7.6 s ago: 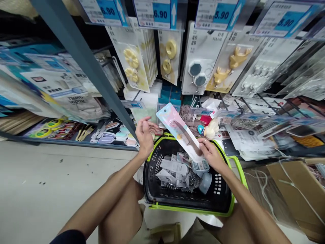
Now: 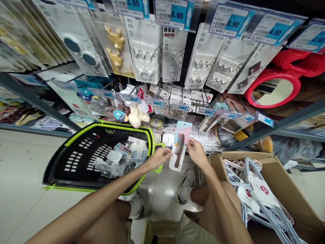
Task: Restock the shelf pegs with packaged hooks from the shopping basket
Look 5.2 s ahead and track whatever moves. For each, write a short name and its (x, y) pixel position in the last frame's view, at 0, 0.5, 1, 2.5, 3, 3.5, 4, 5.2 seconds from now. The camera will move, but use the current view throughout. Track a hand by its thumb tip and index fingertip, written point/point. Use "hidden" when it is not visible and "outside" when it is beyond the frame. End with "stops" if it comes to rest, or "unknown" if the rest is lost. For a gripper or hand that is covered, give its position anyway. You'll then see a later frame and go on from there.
brown comb in pastel package: (180, 146) (176, 144) (177, 145) (203, 133) (205, 130) (205, 129) (203, 128) (210, 124)
left hand: (174, 155)/(173, 156) (172, 147)/(172, 150) (173, 150)/(171, 153) (207, 137)/(204, 141) (211, 134)/(208, 138) (210, 135)/(208, 139) (206, 131)/(204, 135) (211, 127)/(210, 127)
right hand: (185, 143)/(183, 143) (183, 143)/(181, 144) (182, 144)/(181, 146) (217, 134)/(214, 135) (223, 130)/(218, 131) (223, 131)/(220, 131) (217, 129)/(215, 129) (236, 119)/(231, 120)

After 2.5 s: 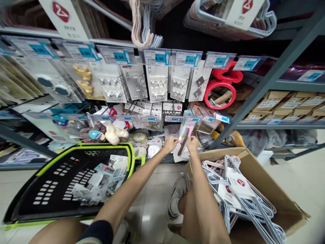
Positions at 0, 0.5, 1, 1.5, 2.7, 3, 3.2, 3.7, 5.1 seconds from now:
brown comb in pastel package: (184, 139) (186, 136) (186, 135) (185, 134) (188, 129) stops
left hand: (180, 141)/(179, 145) (184, 138)/(183, 142) (185, 139)/(183, 143) (182, 136)/(181, 140) (181, 131)/(182, 132) (188, 138)/(188, 139) (167, 150)/(167, 153) (100, 170)/(98, 172) (90, 152)/(91, 152)
right hand: (189, 137)/(187, 138) (193, 133)/(191, 134) (194, 133)/(193, 134) (191, 133)/(190, 133) (199, 121)/(197, 123) (199, 123)/(198, 125) (196, 126)/(196, 127) (141, 146)/(142, 149) (150, 152)/(149, 155)

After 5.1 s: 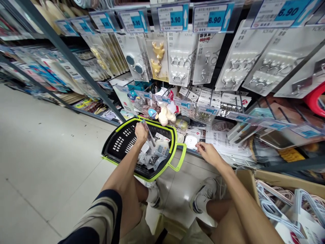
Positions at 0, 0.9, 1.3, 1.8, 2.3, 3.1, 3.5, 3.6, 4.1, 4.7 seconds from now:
brown comb in pastel package: (148, 134) (190, 155) (191, 146) (188, 148) (188, 148) (212, 144) (228, 146) (240, 143) (253, 138) (248, 134)
left hand: (146, 127)/(146, 127) (179, 133)/(181, 130) (181, 136)/(183, 136) (186, 143)/(184, 145) (186, 143)/(184, 146) (208, 143)/(208, 144) (223, 146)/(223, 148) (233, 143)/(234, 145) (243, 139)/(245, 140) (240, 135)/(241, 136)
right hand: (197, 146)/(195, 148) (188, 151)/(188, 150) (194, 142)/(192, 144) (190, 145)/(189, 145) (190, 145)/(188, 144) (220, 139)/(217, 141) (241, 141)/(236, 142) (255, 140)/(250, 140) (264, 135)/(267, 133) (255, 134)/(260, 132)

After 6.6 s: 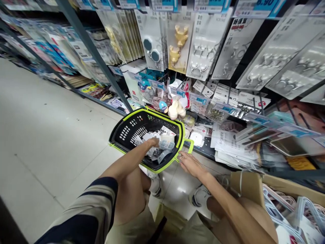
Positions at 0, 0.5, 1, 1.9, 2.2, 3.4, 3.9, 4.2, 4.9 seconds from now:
brown comb in pastel package: hidden (154, 137) (163, 129) (201, 136) (200, 136) (217, 150) (250, 154) (257, 152) (267, 143)
right hand: (181, 162)/(176, 160) (181, 159)/(177, 159) (185, 146)/(182, 142) (215, 132)/(207, 137) (208, 133)/(202, 134) (223, 144)/(225, 144) (259, 152)/(260, 151) (268, 152)/(268, 152) (279, 143)/(280, 141)

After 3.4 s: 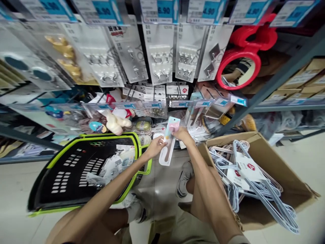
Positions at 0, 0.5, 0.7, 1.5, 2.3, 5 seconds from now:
brown comb in pastel package: (169, 141) (193, 131) (196, 127) (199, 117) (201, 114) (185, 116)
left hand: (169, 143)/(166, 142) (191, 135)/(188, 134) (194, 131)/(192, 131) (195, 125)/(194, 126) (190, 121)/(189, 121) (96, 152)/(93, 155)
right hand: (172, 133)/(174, 132) (196, 127)/(197, 126) (200, 124)/(201, 123) (203, 114)/(204, 112) (209, 110)/(204, 110) (142, 153)/(142, 156)

